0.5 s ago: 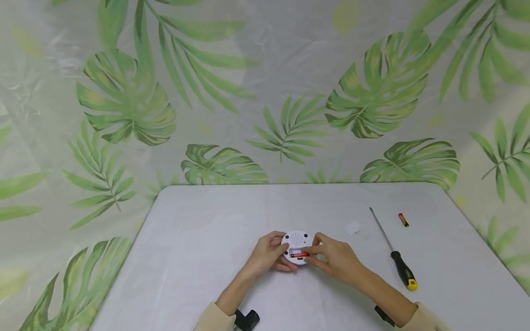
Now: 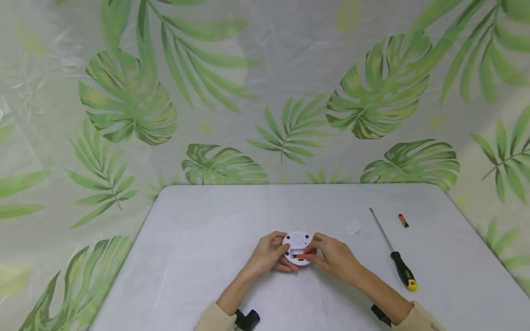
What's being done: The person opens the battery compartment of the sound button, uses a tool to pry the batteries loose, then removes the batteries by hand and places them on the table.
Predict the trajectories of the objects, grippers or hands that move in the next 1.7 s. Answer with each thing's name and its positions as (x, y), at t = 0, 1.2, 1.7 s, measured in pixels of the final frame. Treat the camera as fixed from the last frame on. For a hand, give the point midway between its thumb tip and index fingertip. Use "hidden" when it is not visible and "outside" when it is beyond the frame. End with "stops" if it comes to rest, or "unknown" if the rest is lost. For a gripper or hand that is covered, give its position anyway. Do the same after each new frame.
red and black battery: (301, 257) (407, 205) (410, 218)
right hand: (307, 255) (411, 210) (415, 221)

